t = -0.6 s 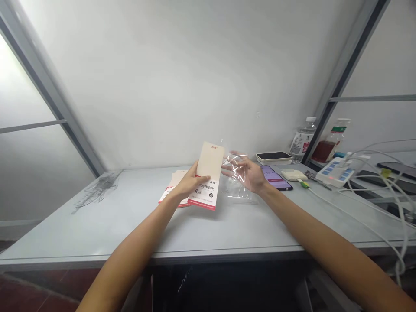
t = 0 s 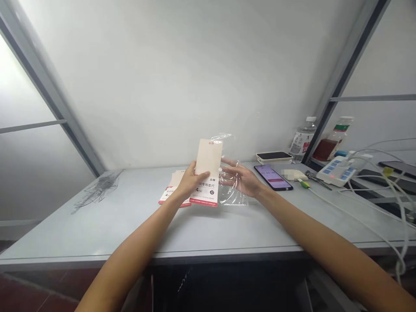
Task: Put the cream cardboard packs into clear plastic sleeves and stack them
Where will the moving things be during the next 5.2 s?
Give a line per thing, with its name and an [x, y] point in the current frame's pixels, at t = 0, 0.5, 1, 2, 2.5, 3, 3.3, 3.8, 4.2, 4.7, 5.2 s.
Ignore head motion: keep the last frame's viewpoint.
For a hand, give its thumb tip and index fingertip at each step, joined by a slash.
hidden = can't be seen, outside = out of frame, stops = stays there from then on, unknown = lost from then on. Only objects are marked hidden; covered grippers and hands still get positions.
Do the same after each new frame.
cream cardboard pack with red edge: [207, 172] [208, 172] [201, 165] [201, 165] [213, 161] [210, 161] [210, 162] [214, 168] [216, 171] [214, 176] [215, 187]
clear plastic sleeve: [230, 172] [225, 172] [219, 164] [215, 167] [220, 162] [221, 162] [220, 163] [222, 169] [223, 172] [222, 176] [221, 184]
left hand: [211, 172]/[206, 163] [211, 171]/[205, 160] [202, 162]/[191, 153] [201, 163]/[191, 153] [208, 166]/[212, 169] [206, 163]/[211, 167] [207, 165]/[212, 169] [212, 170]/[214, 168] [212, 171]/[217, 173] [207, 165]/[213, 165] [211, 171]/[215, 173]
right hand: [226, 168]/[220, 159] [220, 172]/[219, 169] [215, 180]/[212, 174] [209, 188]/[207, 181] [220, 176]/[213, 173] [223, 167]/[218, 170] [221, 170]/[216, 172] [222, 170]/[220, 166] [226, 165]/[221, 164] [223, 170]/[216, 168] [222, 170]/[215, 169]

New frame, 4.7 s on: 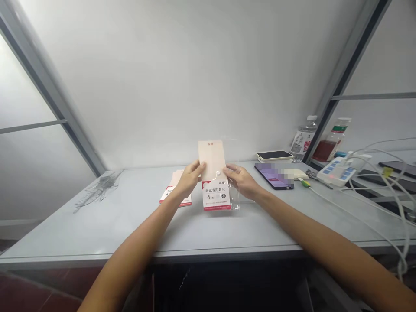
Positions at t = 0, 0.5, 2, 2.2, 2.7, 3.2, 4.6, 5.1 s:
cream cardboard pack with red edge: [214, 175] [215, 186] [222, 175] [220, 178] stops
clear plastic sleeve: [222, 175] [221, 184] [220, 173] [220, 177] stops
left hand: [207, 164]/[213, 164] [211, 170]/[215, 172] [203, 160]/[211, 173] [215, 170]/[211, 185] [214, 172]/[210, 183] [213, 172]/[211, 182] [217, 179]/[214, 186] [216, 177]/[215, 186]
right hand: [223, 170]/[216, 167] [222, 170]/[215, 168] [221, 171]/[217, 174] [219, 177]/[215, 175] stops

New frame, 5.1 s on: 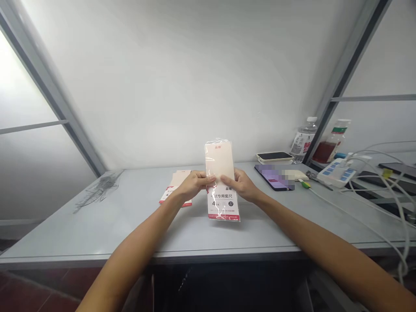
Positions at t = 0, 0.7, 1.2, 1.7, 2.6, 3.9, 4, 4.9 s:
cream cardboard pack with red edge: [222, 179] [213, 182] [216, 197] stops
cream cardboard pack with red edge: [175, 186] [175, 186] [175, 186] [179, 179] [188, 165] [210, 176] [210, 175] [205, 168]
clear plastic sleeve: [222, 179] [214, 182] [216, 192] stops
clear plastic sleeve: hidden hidden [243, 193] [243, 189] [243, 166] [232, 172] [232, 174] [224, 171]
left hand: [216, 178]/[215, 187] [210, 178]/[202, 174] [197, 179]/[184, 178] unknown
right hand: [222, 178]/[217, 176] [219, 182]/[217, 176] [224, 177]/[228, 175] [235, 183]/[248, 184] [243, 160]/[246, 162] [233, 164]/[227, 162] [231, 163]/[223, 162] [221, 176]/[213, 167]

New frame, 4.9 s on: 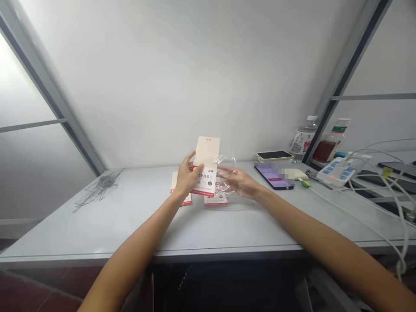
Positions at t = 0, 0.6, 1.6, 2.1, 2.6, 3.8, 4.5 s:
cream cardboard pack with red edge: [206, 166] [204, 167] [207, 166] [209, 175] [215, 162] [208, 159] [212, 170]
clear plastic sleeve: [224, 170] [222, 170] [222, 167] [220, 176] [227, 164] [227, 161] [226, 167]
left hand: [204, 164]/[195, 151] [202, 165]/[194, 150] [208, 167]/[209, 167] [211, 173]/[215, 177] [206, 162]/[212, 175] [206, 165]/[209, 170] [215, 174]/[214, 164]
right hand: [221, 175]/[213, 166] [220, 178]/[215, 170] [217, 181]/[214, 175] [218, 182]/[214, 181] [224, 172]/[224, 171] [222, 175]/[218, 166] [227, 165]/[221, 157]

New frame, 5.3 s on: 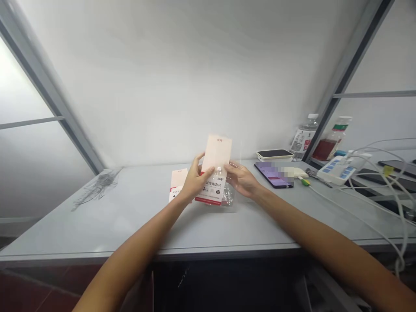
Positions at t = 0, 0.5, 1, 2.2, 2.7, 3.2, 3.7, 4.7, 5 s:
cream cardboard pack with red edge: [214, 170] [217, 169] [222, 171] [218, 171] [214, 182] [221, 195] stops
cream cardboard pack with red edge: [179, 184] [179, 184] [179, 184] [179, 184] [179, 184] [179, 184] [182, 189] [217, 177] [210, 174]
clear plastic sleeve: [224, 172] [219, 169] [220, 169] [219, 170] [214, 182] [218, 188] stops
clear plastic sleeve: hidden hidden hidden hidden hidden [242, 190] [244, 188] [236, 183] [234, 179]
left hand: [214, 166]/[210, 157] [215, 170]/[211, 173] [211, 167]/[212, 170] [213, 167]/[212, 175] [209, 176]/[200, 187] [195, 175]/[184, 180] [190, 181]/[181, 180] [217, 169]/[214, 160] [207, 168]/[203, 158]
right hand: [224, 164]/[220, 162] [222, 169]/[216, 167] [223, 167]/[218, 168] [219, 174]/[215, 173] [217, 182]/[218, 176] [227, 172]/[231, 171] [236, 179]/[247, 179] [224, 166]/[221, 157] [227, 163]/[225, 153]

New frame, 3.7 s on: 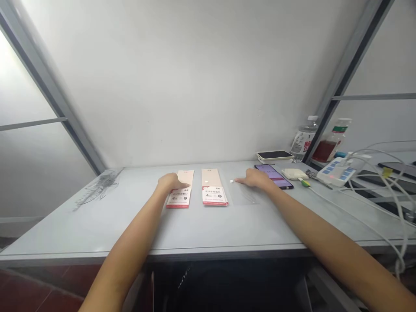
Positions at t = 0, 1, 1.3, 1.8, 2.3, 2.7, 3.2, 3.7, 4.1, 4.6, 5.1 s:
cream cardboard pack with red edge: [181, 189] [207, 176] [203, 173] [197, 170] [211, 185] [205, 178] [202, 175] [201, 175] [199, 172] [198, 170] [197, 168]
clear plastic sleeve: [243, 189] [234, 184] [232, 180] [228, 179] [230, 181] [228, 176] [231, 173] [226, 177] [224, 174] [222, 174] [220, 174]
left hand: [189, 182]/[181, 181] [215, 170]/[213, 161] [206, 169]/[202, 159] [200, 167]/[194, 152] [217, 176]/[220, 170] [208, 170]/[209, 164] [206, 165]/[205, 160] [206, 164]/[204, 162] [203, 162]/[200, 161] [201, 160]/[196, 159] [200, 161]/[195, 153]
right hand: [235, 180]/[246, 181] [223, 167]/[220, 158] [226, 164]/[224, 155] [227, 163]/[225, 152] [232, 159]/[235, 148] [233, 158]/[232, 148] [236, 157]/[228, 152] [223, 166]/[219, 162] [224, 164]/[219, 162] [217, 175]/[213, 170] [215, 175]/[211, 171]

